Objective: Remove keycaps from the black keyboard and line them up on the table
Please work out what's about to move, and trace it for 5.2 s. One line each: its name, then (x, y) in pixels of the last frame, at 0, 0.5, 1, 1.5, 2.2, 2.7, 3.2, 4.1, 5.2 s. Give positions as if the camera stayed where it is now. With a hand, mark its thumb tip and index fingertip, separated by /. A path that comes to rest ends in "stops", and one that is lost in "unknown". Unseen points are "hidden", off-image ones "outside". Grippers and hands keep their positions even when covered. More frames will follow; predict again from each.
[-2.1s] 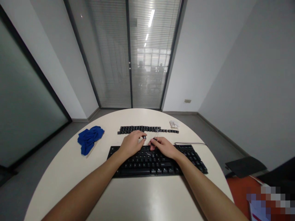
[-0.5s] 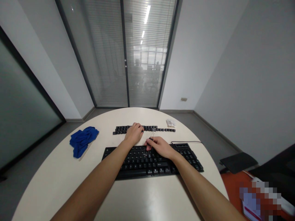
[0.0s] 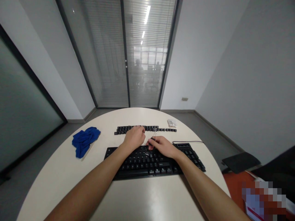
wire keycap puller: (153, 139) (154, 139) (151, 146) (153, 143) (154, 141) (154, 137) (153, 135) (152, 135) (149, 139)
left hand: (142, 133)/(144, 133) (142, 152)/(143, 149) (140, 151)/(142, 149) (140, 151)/(143, 149) (144, 154)/(145, 151) (145, 154)/(144, 151) (141, 146)/(143, 143) (140, 146)/(141, 141) (139, 144)/(143, 142)
right hand: (148, 140)/(147, 146) (149, 142)/(150, 150) (148, 149)/(149, 155) (148, 147)/(149, 152) (149, 144)/(149, 152) (149, 137)/(146, 144) (148, 135)/(143, 138) (147, 134)/(143, 137) (143, 140)/(142, 141)

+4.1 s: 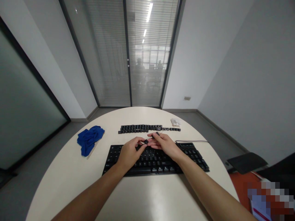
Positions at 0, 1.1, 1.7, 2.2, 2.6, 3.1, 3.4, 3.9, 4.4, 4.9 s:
wire keycap puller: (157, 134) (154, 138) (158, 135) (165, 139) (159, 138) (157, 142) (157, 143) (157, 142) (157, 142) (159, 139)
right hand: (152, 133)/(148, 136) (148, 139)/(147, 140) (154, 132)/(154, 137) (158, 135)/(162, 144) (154, 138)/(154, 143) (149, 145)/(150, 149) (149, 146)/(150, 148) (149, 148)/(148, 145) (149, 148)/(148, 144) (152, 142)/(152, 139)

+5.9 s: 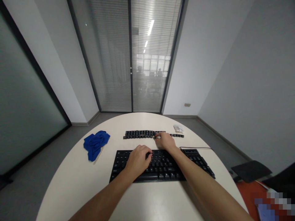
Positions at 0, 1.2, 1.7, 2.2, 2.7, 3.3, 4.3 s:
wire keycap puller: hidden hidden (169, 143) (169, 146) (168, 151) (167, 148) (164, 144)
left hand: (149, 154)/(152, 154) (150, 154)/(152, 155) (158, 165)/(160, 158) (158, 165)/(160, 158) (157, 165)/(160, 158) (158, 165)/(160, 157) (156, 157)/(158, 155)
right hand: (157, 139)/(156, 137) (156, 137)/(156, 135) (168, 135)/(165, 144) (164, 144)/(166, 149) (162, 152)/(164, 156) (164, 152)/(165, 158) (159, 145)/(155, 144)

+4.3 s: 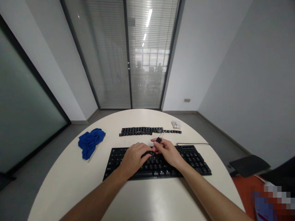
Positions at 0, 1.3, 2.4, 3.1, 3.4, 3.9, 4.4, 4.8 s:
wire keycap puller: (159, 141) (158, 148) (160, 138) (158, 134) (158, 134) (169, 135) (169, 144) (169, 147)
black keycap: hidden (148, 149) (157, 139) (153, 134) stops
left hand: (151, 154)/(153, 152) (146, 150)/(148, 148) (146, 153)/(149, 150) (146, 153)/(149, 151) (146, 153)/(149, 152) (152, 162)/(154, 158) stops
right hand: (153, 142)/(150, 141) (150, 151)/(149, 147) (159, 141)/(158, 140) (155, 135)/(154, 133) (155, 135)/(154, 133) (166, 127)/(161, 135) (161, 143)/(166, 147) (160, 149)/(165, 152)

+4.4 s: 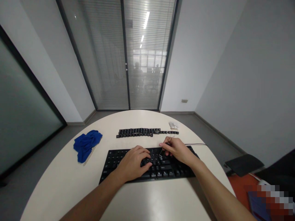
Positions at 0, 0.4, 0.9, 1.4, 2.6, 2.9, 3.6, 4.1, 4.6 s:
wire keycap puller: (166, 145) (166, 148) (165, 146) (166, 144) (159, 144) (158, 146) (158, 148) (164, 136) (160, 134)
black keycap: hidden hidden hidden hidden hidden hidden (147, 151) (158, 138) (155, 135)
left hand: (150, 164)/(151, 160) (150, 164)/(151, 160) (150, 164)/(151, 160) (150, 163)/(151, 159) (149, 157)/(149, 156) (146, 154)/(145, 151) (146, 155)/(146, 151) (146, 156)/(148, 152) (145, 156)/(149, 152)
right hand: (159, 145)/(163, 148) (158, 151)/(163, 154) (160, 150)/(161, 157) (160, 145)/(160, 153) (152, 143)/(150, 148) (153, 145)/(151, 149) (149, 152)/(149, 153) (159, 138)/(160, 139) (156, 136)/(158, 137)

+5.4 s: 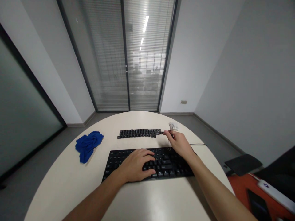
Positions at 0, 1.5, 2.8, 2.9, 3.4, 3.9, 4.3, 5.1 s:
wire keycap puller: (170, 134) (169, 145) (165, 146) (163, 146) (170, 142) (170, 146) (172, 145) (173, 147)
left hand: (154, 173)/(156, 162) (147, 177)/(152, 160) stops
right hand: (165, 131)/(164, 136) (163, 141)/(167, 148) (159, 142)/(164, 150) (159, 142)/(163, 151) (166, 136)/(168, 145) (165, 140)/(164, 145) (167, 142)/(167, 149) (171, 143)/(170, 148)

